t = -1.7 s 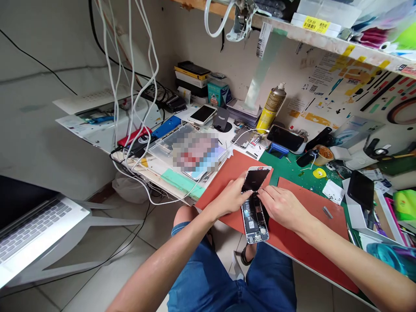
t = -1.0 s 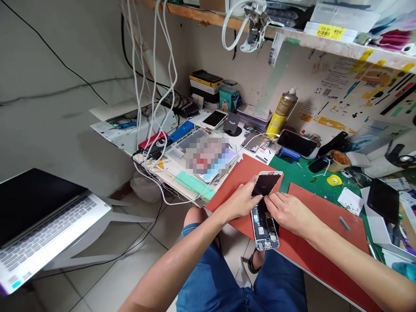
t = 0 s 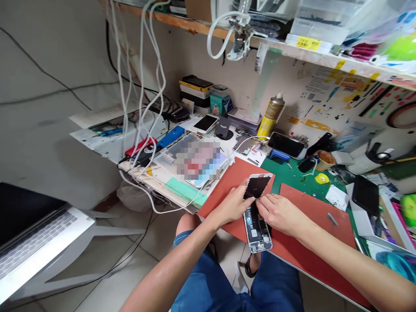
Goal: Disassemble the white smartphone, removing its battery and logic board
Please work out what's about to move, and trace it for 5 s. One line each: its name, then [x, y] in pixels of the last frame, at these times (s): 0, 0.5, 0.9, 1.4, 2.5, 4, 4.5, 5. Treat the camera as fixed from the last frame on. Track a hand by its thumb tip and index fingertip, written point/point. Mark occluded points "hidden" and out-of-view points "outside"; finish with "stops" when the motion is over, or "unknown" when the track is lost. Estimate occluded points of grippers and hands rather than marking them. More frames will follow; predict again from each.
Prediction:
white-framed phone screen: [257, 186] [253, 184] [253, 184] [257, 186] [252, 182] [256, 167] [247, 149] [245, 144]
left hand: [254, 197]/[258, 190] [257, 196]/[254, 189] [256, 196]/[254, 188] [256, 198]/[259, 189] [257, 192]/[257, 187] [248, 195]/[241, 205] [245, 194]/[240, 204] [243, 194]/[238, 204]
right hand: [260, 205]/[259, 206] [258, 203]/[258, 203] [259, 203]/[258, 202] [261, 207]/[258, 205] [276, 210]/[270, 210] [253, 177]/[264, 176] [242, 154]/[252, 155] [237, 147]/[246, 145]

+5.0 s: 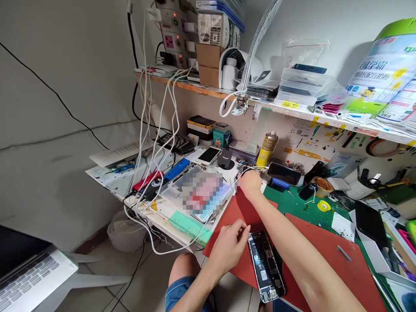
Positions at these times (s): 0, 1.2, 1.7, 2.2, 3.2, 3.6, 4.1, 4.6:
opened smartphone body: [266, 264] [264, 260] [269, 272] [283, 287] [282, 284] [272, 254] [268, 233] [272, 234]
black phone battery: [260, 264] [261, 256] [265, 271] [280, 284] [279, 282] [268, 252] [266, 232] [269, 233]
left hand: [250, 226]/[245, 238] [256, 271]/[256, 274] [254, 268]/[253, 267] [281, 270]/[278, 283] [280, 263]/[277, 272] [257, 225]/[279, 234] [258, 215]/[275, 220] [264, 214]/[279, 222]
right hand: [240, 176]/[248, 173] [265, 263]/[275, 271] [282, 270]/[267, 274] [295, 291]/[279, 300] [293, 286]/[278, 295] [296, 269]/[281, 264] [278, 247]/[273, 242] [280, 248]/[275, 247]

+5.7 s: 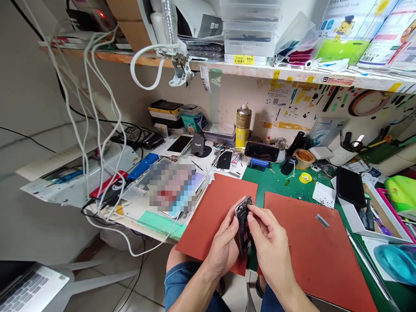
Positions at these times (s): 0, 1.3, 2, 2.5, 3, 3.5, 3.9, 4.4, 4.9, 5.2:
opened smartphone body: [244, 225] [244, 224] [245, 224] [245, 224] [241, 221] [243, 226] [244, 238] [227, 231] [227, 230] [234, 226]
black phone battery: [242, 228] [243, 227] [243, 226] [244, 225] [246, 222] [255, 219] [261, 237] [249, 190] [242, 190] [244, 187]
left hand: [237, 216]/[243, 201] [237, 216]/[242, 199] [237, 214]/[244, 198] [236, 214]/[245, 202] [230, 205]/[243, 201] [247, 212]/[253, 213] [257, 229]/[255, 239] [219, 209]/[215, 197] [221, 208]/[222, 196] [227, 200]/[235, 194]
right hand: [250, 214]/[245, 208] [246, 205]/[243, 207] [245, 203]/[241, 207] [247, 205]/[247, 210] [248, 206]/[246, 204] [258, 202]/[260, 198] [261, 217]/[260, 212] [247, 171]/[248, 174] [244, 173]/[248, 176] [259, 214]/[259, 232]

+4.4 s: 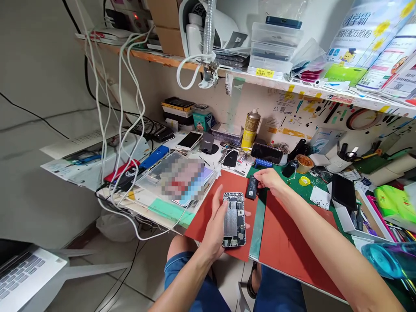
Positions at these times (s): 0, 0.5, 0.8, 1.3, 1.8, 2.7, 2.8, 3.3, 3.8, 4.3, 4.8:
opened smartphone body: [234, 220] [234, 220] [240, 216] [285, 208] [280, 208] [279, 218] stops
left hand: [229, 199]/[222, 191] [231, 199]/[229, 190] [236, 192]/[241, 189] [291, 182]/[282, 195] [281, 184]/[280, 191] [272, 194]/[277, 201] [271, 194]/[277, 201] [272, 193]/[274, 196] [272, 223]/[269, 219] [270, 226]/[270, 219] [270, 226]/[270, 219]
right hand: [252, 170]/[252, 174] [250, 171]/[252, 175] [265, 205]/[263, 223] [295, 220]/[284, 225] [292, 219]/[282, 225] [292, 228]/[288, 231] [293, 228]/[288, 231] [293, 225]/[288, 228] [292, 226]/[284, 227] [295, 232]/[284, 228] [290, 225]/[284, 228]

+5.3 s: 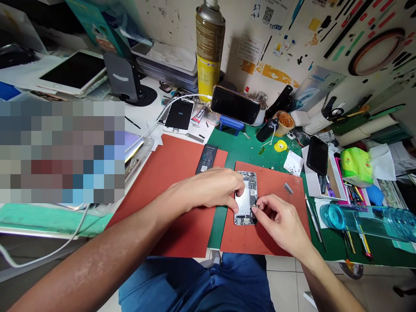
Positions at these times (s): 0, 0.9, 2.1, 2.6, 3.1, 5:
opened smartphone body: [246, 198] [246, 199] [247, 199] [249, 200] [232, 208] [210, 213]
left hand: [235, 208]/[235, 200] [235, 209]/[235, 200] [235, 209]/[236, 201] [241, 209]/[236, 201] [249, 205]/[231, 189] [221, 213]/[212, 189]
right hand: [255, 208]/[257, 211] [257, 209]/[251, 207] [267, 216]/[263, 209] [260, 223]/[246, 217] [246, 241]/[239, 234] unknown

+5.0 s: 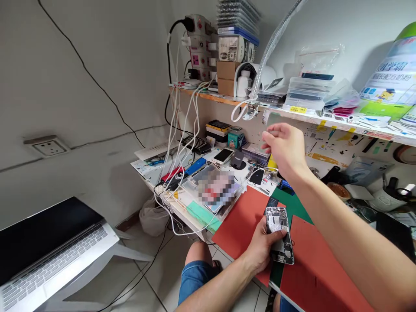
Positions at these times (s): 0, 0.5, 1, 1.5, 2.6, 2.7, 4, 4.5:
opened smartphone body: [280, 235] [285, 237] [288, 238] [287, 237] [290, 239] [290, 241] [290, 248] [288, 245]
SIM ejector pin: hidden [313, 247] [303, 243] [300, 240] [371, 264] [367, 260] hidden hidden
left hand: [289, 232]/[279, 222] [296, 236]/[286, 223] [299, 238]/[290, 225] [298, 236]/[287, 225] [303, 239]/[288, 227] [304, 240]/[290, 229] [304, 246]/[294, 234] [303, 242]/[291, 230]

